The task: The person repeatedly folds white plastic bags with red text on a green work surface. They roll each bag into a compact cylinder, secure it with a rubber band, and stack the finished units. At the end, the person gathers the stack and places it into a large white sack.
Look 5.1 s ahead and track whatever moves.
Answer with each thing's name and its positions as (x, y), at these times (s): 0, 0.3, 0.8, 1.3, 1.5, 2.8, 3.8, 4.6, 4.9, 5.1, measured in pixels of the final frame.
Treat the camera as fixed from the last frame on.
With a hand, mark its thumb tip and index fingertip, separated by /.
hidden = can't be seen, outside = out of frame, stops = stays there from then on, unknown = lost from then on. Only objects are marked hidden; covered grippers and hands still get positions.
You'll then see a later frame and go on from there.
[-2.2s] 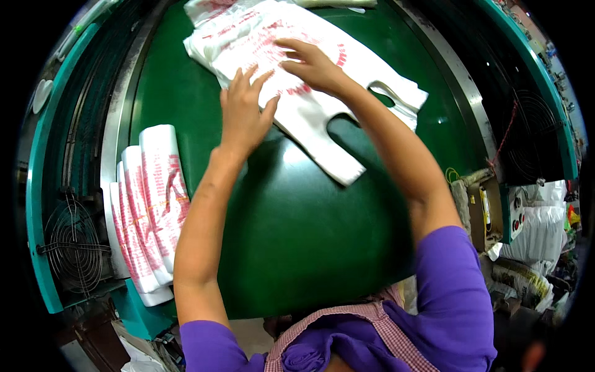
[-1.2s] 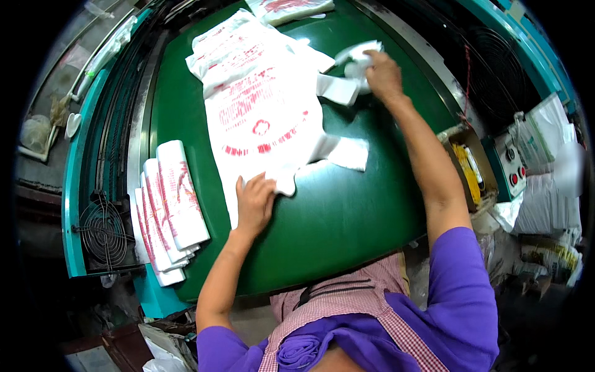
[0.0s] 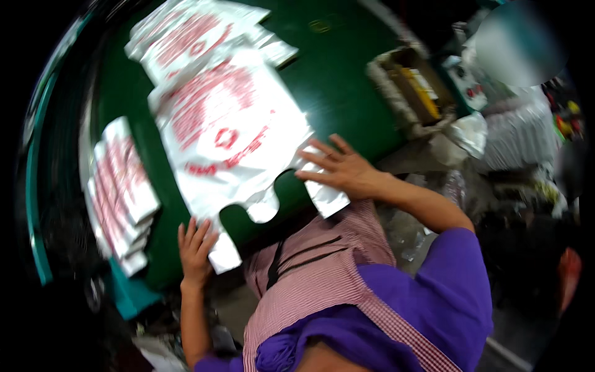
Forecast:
white bag stack with red print: (223, 130) (240, 133) (238, 135) (240, 127) (241, 132) (255, 191) (218, 166) (170, 176) (145, 173) (143, 171)
yellow rubber band: (320, 26) (320, 26) (320, 26) (320, 26) (320, 26) (320, 26) (238, 143) (155, 158) (136, 162) (136, 162)
left hand: (211, 245)/(214, 233) (225, 193)/(224, 187) (250, 217)/(254, 197) (237, 207)/(236, 176) (223, 191)/(227, 167) (205, 194)/(200, 191) (187, 180)/(199, 156) (158, 202)/(145, 190) (157, 214)/(154, 195) (148, 210)/(143, 190)
right hand: (333, 178)/(301, 173) (319, 197)/(308, 191) (250, 185)/(238, 154) (253, 197)/(240, 160) (264, 216)/(249, 189) (265, 166)/(268, 153) (240, 125)/(235, 134) (166, 188)/(166, 140) (163, 108)/(158, 103) (221, 89)/(228, 83)

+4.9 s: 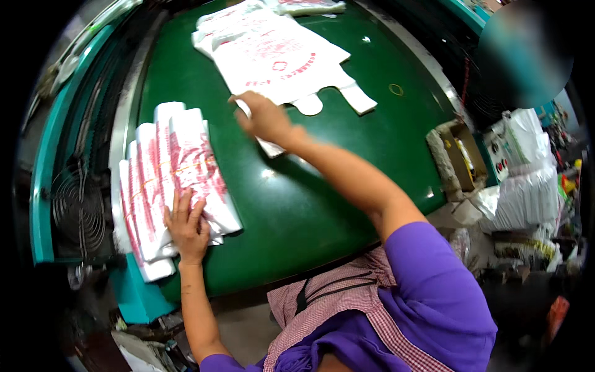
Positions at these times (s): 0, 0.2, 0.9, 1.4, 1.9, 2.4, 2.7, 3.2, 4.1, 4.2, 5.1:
white bag stack with red print: (277, 60) (269, 66) (316, 156) (315, 148) (311, 150) (308, 150) (319, 201) (315, 203) (337, 214) (341, 221) (280, 219)
yellow rubber band: (396, 90) (396, 90) (396, 90) (396, 90) (396, 90) (396, 90) (396, 90) (396, 90) (393, 90) (390, 89) (329, 238)
left hand: (197, 218)/(201, 198) (186, 211)/(188, 188) (248, 270)/(254, 254) (297, 203)/(296, 181) (296, 189)/(289, 187) (297, 202)/(307, 185) (298, 254)/(300, 241) (297, 221)/(302, 213) (334, 223)/(325, 198) (330, 235)/(325, 210) (275, 207)/(259, 194)
right hand: (238, 113)/(233, 106) (293, 114)/(298, 110) (376, 228)/(366, 218) (319, 198)/(322, 186) (313, 205)/(306, 170) (356, 241)/(346, 215) (367, 197)/(353, 176) (375, 189)/(352, 196) (392, 96)/(398, 91) (386, 94)/(390, 93) (373, 266)/(364, 261)

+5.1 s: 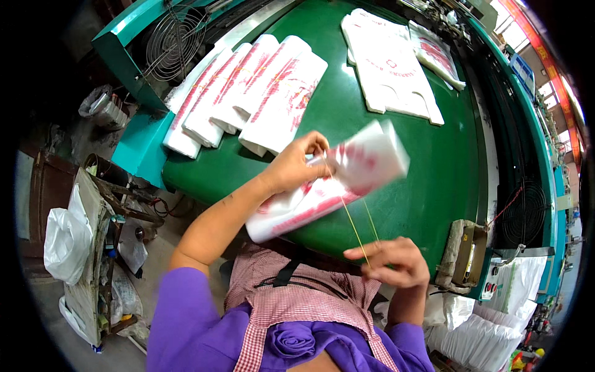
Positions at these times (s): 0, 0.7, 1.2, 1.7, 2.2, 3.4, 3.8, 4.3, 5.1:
white bag stack with red print: (327, 183) (292, 88) (309, 73) (306, 69) stops
white bag stack with red print: (390, 67) (390, 67) (400, 81) (390, 158) (387, 146) (383, 169) (382, 156) (384, 154) (363, 199)
white plastic cutout scraps: (407, 102) (407, 102) (409, 113) (369, 225) (485, 319) hidden hidden hidden hidden
left hand: (332, 172)/(328, 154) (224, 99)/(210, 106) (299, 109)/(304, 96) (348, 187)/(358, 178) (351, 195)/(356, 190) (340, 209)/(364, 206) (376, 177)/(369, 173) (359, 180)/(369, 177) (335, 202)/(344, 196)
right hand: (375, 265)/(368, 259) (276, 100)/(304, 78) (394, 106)/(405, 104) (372, 228)/(372, 217) (477, 322)/(478, 322) (358, 215)/(365, 208) (381, 203)/(392, 178) (394, 237)/(390, 219) (387, 243)/(384, 223)

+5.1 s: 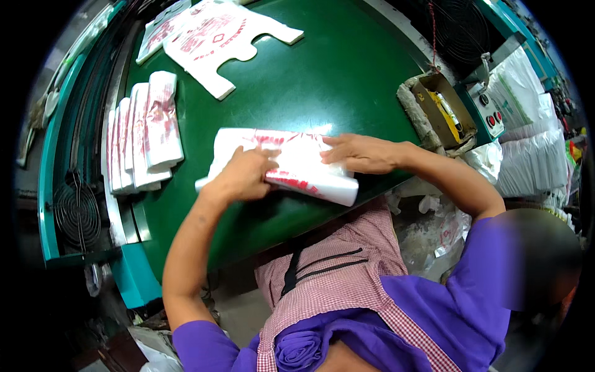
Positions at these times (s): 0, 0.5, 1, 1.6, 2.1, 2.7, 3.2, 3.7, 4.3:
white bag stack with red print: (284, 166) (293, 178) (301, 208) (283, 156) (224, 146) (179, 109) stops
white bag stack with red print: (216, 39) (216, 39) (216, 39) (216, 39) (216, 39) (226, 36) (278, 121) (290, 136) (287, 120)
yellow rubber band: hidden hidden (438, 95) (342, 110) (229, 147) hidden hidden hidden hidden
left hand: (268, 190)/(272, 176) (250, 177)/(240, 170) (293, 211)/(288, 193) (252, 171)/(261, 149) (204, 143)/(199, 132) (193, 139)/(191, 129) (275, 231)/(273, 197) (254, 237)/(262, 224) (286, 184)/(296, 161)
right hand: (343, 177)/(325, 162) (317, 157)/(323, 149) (441, 100)/(444, 100) (302, 111)/(294, 123) (264, 157)/(256, 137) (248, 58)/(253, 53) (290, 163)/(276, 141) (380, 210)/(358, 178) (312, 167)/(314, 153)

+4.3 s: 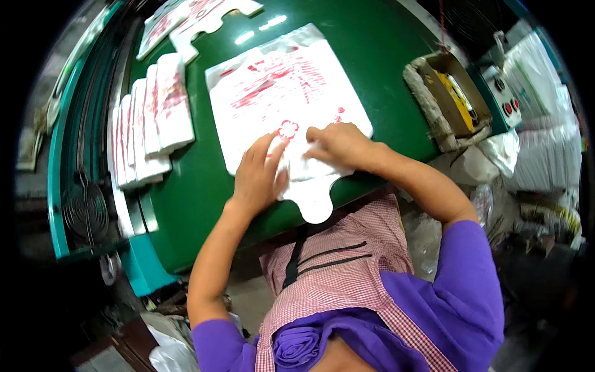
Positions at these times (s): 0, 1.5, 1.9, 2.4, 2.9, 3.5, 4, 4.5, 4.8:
white bag stack with red print: (284, 107) (290, 161) (298, 165) (306, 159) (283, 186) (259, 155) (211, 89) (176, 90) (177, 92)
white bag stack with red print: (206, 16) (206, 16) (206, 16) (206, 16) (206, 16) (206, 16) (206, 16) (205, 14) (225, 17)
yellow rubber band: hidden hidden hidden hidden hidden (295, 53) (211, 75) (187, 85) (187, 85)
left hand: (284, 174)/(292, 151) (266, 183)/(276, 168) (288, 198)/(297, 177) (287, 167)/(279, 137) (274, 189)/(271, 169) (245, 186)/(250, 152) (204, 107)/(196, 92) (206, 124)/(196, 114) (204, 124)/(195, 114)
right hand: (310, 156)/(313, 141) (348, 161)/(324, 161) (350, 194)/(340, 160) (350, 118)/(351, 105) (433, 57)/(434, 57) (337, 60)/(320, 75) (211, 102)/(211, 81) (211, 36)/(213, 25) (246, 32)/(253, 28)

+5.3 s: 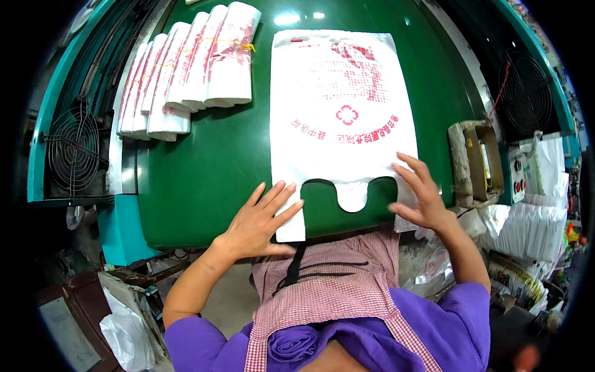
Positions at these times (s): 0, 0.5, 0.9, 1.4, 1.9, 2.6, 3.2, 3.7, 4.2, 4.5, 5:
white bag stack with red print: (232, 56) (232, 56) (232, 56) (232, 56) (232, 56) (232, 56) (232, 56) (232, 56) (235, 56) (256, 34) (255, 60)
white bag stack with red print: (342, 113) (347, 125) (348, 134) (347, 116) (342, 81) (337, 157) (330, 170) (326, 173) (265, 226) (261, 163) (230, 142)
white plastic cutout scraps: hidden hidden hidden hidden (330, 134) (379, 28) stops
yellow rubber band: (242, 47) (242, 47) (242, 47) (242, 47) (242, 47) (242, 47) (242, 47) (242, 47) (257, 42) (272, 46) (271, 46)
left hand: (290, 242)/(301, 203) (317, 174)/(315, 166) (318, 219)/(342, 206) (337, 144)/(336, 122) (321, 113)/(325, 101) (299, 211)/(311, 195) (308, 195)/(320, 178) (315, 169)/(310, 145) (262, 248)/(257, 221) (243, 183)/(242, 157) (204, 145)/(226, 112)
right hand: (391, 208)/(391, 170) (409, 215)/(402, 202) (347, 194)/(348, 179) (354, 184)/(362, 144) (318, 204)/(307, 172) (392, 163)/(382, 139) (386, 205)/(373, 175) (357, 143)/(361, 139) (269, 34)/(273, 37) (283, 45)/(285, 50) (280, 28)/(278, 33)

